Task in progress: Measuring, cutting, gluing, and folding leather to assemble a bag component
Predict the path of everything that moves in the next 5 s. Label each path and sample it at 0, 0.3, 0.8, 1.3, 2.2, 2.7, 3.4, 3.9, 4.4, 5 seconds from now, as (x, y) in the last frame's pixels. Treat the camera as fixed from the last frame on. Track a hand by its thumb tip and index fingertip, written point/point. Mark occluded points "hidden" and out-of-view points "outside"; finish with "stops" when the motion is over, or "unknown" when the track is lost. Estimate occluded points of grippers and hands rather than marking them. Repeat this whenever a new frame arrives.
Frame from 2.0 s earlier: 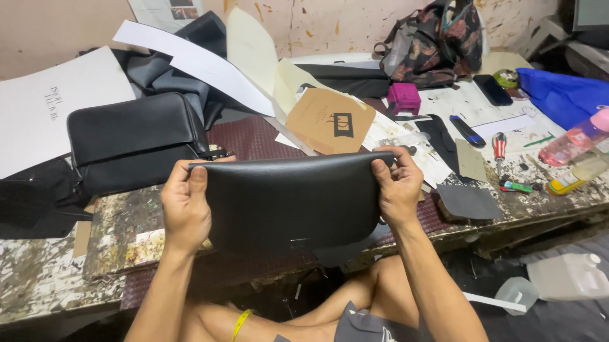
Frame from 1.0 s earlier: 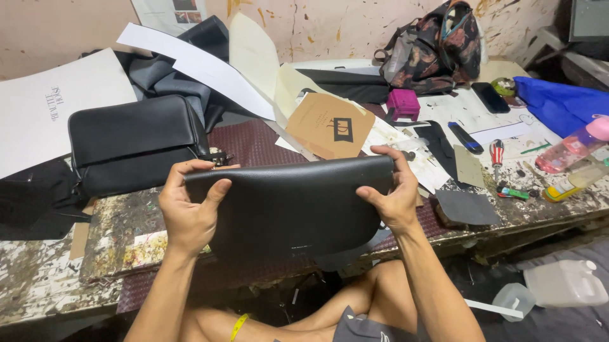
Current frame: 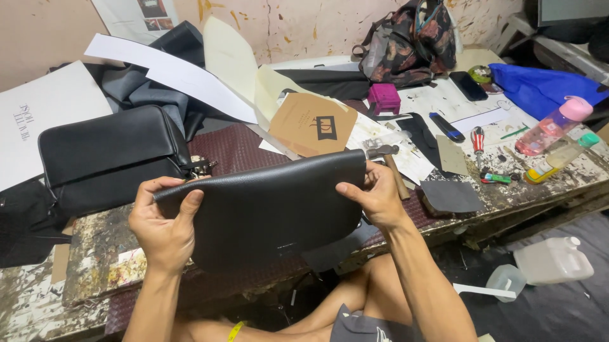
black leather flap with grey lining: (269, 209) (272, 212) (271, 218) (267, 222) (292, 280) (292, 272) (285, 255) (285, 264) stops
left hand: (203, 189)/(180, 184) (206, 192)/(184, 186) (206, 195)/(190, 190) (202, 199)/(191, 196) (252, 258)/(242, 247) (259, 272)/(249, 254) (246, 290)/(224, 268) (308, 260)/(299, 234) (307, 264)/(291, 241) (305, 258)/(286, 237)
right hand: (336, 185)/(340, 170) (346, 173)/(342, 152) (348, 175)/(356, 157) (344, 180)/(353, 158) (340, 265)/(337, 266) (336, 263)/(332, 263) (363, 290)/(360, 279) (359, 294)/(359, 298) (360, 251)/(358, 241) (341, 254)/(342, 235)

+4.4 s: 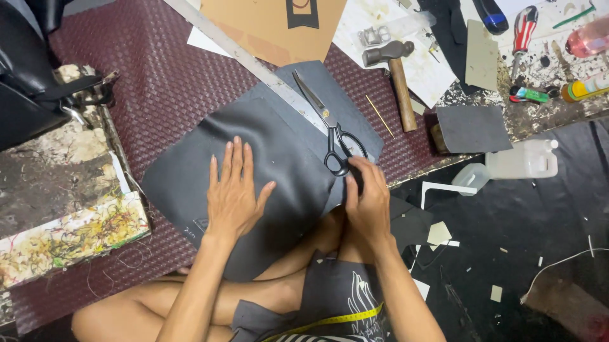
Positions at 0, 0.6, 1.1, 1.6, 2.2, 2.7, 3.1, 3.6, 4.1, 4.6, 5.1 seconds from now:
left hand: (274, 185)/(248, 148) (270, 176)/(241, 143) (270, 179)/(242, 146) (198, 177)/(222, 155) (213, 200)/(210, 212) (211, 212)/(203, 200) (251, 209)/(217, 183) (255, 178)/(220, 159) (233, 195)/(205, 178) (247, 208)/(225, 190) (233, 220)/(206, 198)
right hand: (349, 175)/(347, 160) (320, 171)/(323, 143) (306, 178)/(310, 160) (256, 219)/(258, 214) (262, 167)/(253, 139) (284, 179)/(281, 175) (277, 213)/(268, 198) (289, 206)/(282, 183) (291, 207)/(286, 184) (296, 217)/(286, 199) (294, 218)/(285, 200)

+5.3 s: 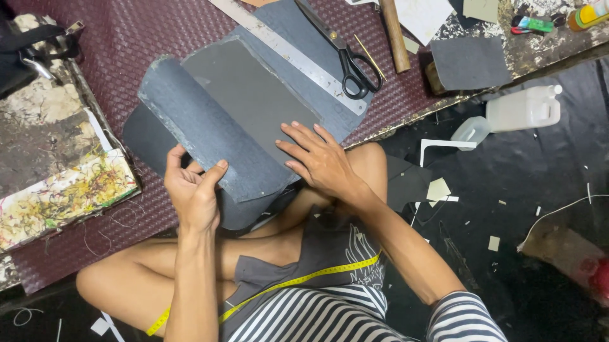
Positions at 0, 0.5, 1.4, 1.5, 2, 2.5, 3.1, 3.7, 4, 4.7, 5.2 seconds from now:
black leather flap with grey lining: (225, 130) (226, 134) (228, 129) (229, 129) (234, 119) (227, 125) (227, 125) (227, 125) (227, 125) (232, 126) (230, 129)
small tub of amber glue: (434, 77) (434, 77) (434, 77) (434, 77) (459, 82) (373, 74) (294, 48) (301, 36) stops
glue-stained grey leather square: (469, 64) (469, 64) (469, 64) (469, 64) (478, 65) (383, 45) (311, 7) (480, 42) (481, 46) (425, 42) (425, 42)
left hand: (222, 163)/(193, 141) (224, 185)/(168, 157) (215, 187)/(195, 165) (221, 180)/(199, 161) (242, 161)/(255, 143) (291, 114)/(279, 57) (302, 72)/(284, 35) (309, 70)/(280, 15) (307, 77)/(265, 3) (235, 136)/(220, 104) (232, 139)/(218, 112)
right hand: (286, 163)/(278, 144) (290, 161)/(280, 143) (300, 178)/(280, 163) (302, 174)/(286, 162) (440, 88)/(510, 52) (359, 77)/(408, 8) (324, 23)/(306, 25) (530, 28)/(565, 19) (428, 56)/(429, 38) outside/(423, 1) (330, 14)/(326, 1)

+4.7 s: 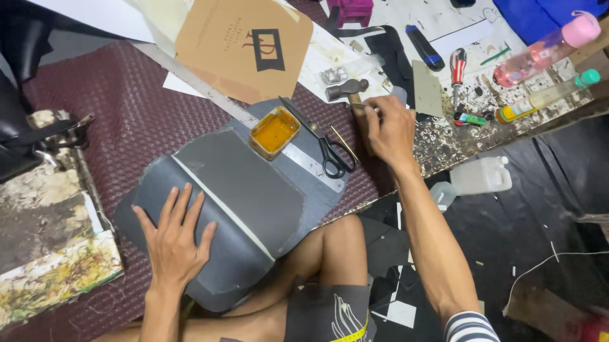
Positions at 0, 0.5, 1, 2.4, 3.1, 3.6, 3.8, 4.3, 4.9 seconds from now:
black leather flap with grey lining: (211, 214) (209, 217) (205, 218) (201, 233) stops
small glue spreader: hidden (289, 124) (285, 130) (155, 162) (159, 163) (184, 152) (185, 152) (181, 152) (222, 137)
left hand: (214, 223)/(200, 194) (212, 227)/(198, 202) (214, 229)/(194, 204) (183, 255)/(195, 218) (186, 255)/(196, 220) stops
right hand: (369, 107)/(365, 107) (295, 120)/(291, 111) (294, 128)/(294, 119) (159, 159)/(157, 155) (157, 162)/(161, 160) (183, 147)/(186, 148) (184, 149)/(188, 148) (179, 151)/(184, 149) (207, 140)/(214, 139)

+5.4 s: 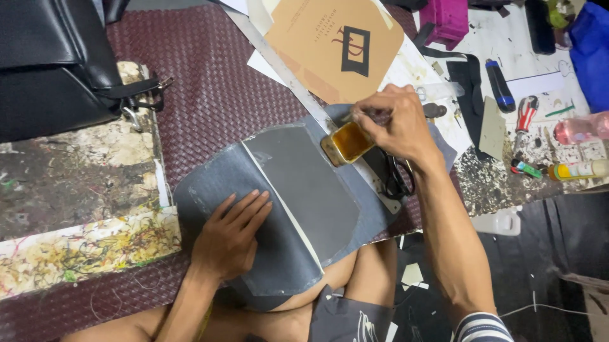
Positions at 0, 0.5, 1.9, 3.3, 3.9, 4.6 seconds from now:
black leather flap with grey lining: (268, 211) (263, 207) (225, 232) (197, 230) stops
small glue spreader: (356, 120) (366, 135) (385, 161) (274, 146) (236, 135) (273, 151)
left hand: (249, 233)/(273, 202) (261, 229)/(251, 199) (180, 254)/(119, 191) (137, 242)/(93, 172) (138, 241)/(91, 172) (137, 240)/(97, 172)
right hand: (357, 118)/(357, 114) (373, 133)/(372, 129) (397, 162)/(396, 157) (281, 144)/(277, 141) (237, 133)/(240, 130) (280, 149)/(278, 149)

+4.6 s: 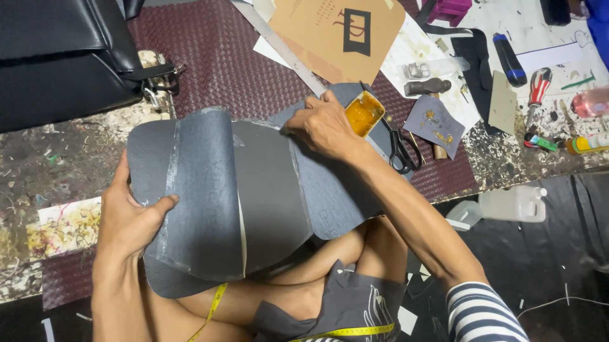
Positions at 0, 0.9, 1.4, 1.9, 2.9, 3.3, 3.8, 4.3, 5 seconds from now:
small glue spreader: (284, 130) (380, 114) (298, 160) (301, 181) (279, 125) (279, 124) (290, 158) (302, 177) (300, 196)
right hand: (290, 128)/(288, 128) (389, 114)/(392, 109) (307, 157)/(310, 155) (308, 181)/(309, 181) (287, 124)/(286, 124) (290, 123)/(287, 123) (298, 155)/(296, 154) (312, 176)/(312, 173) (308, 196)/(305, 195)

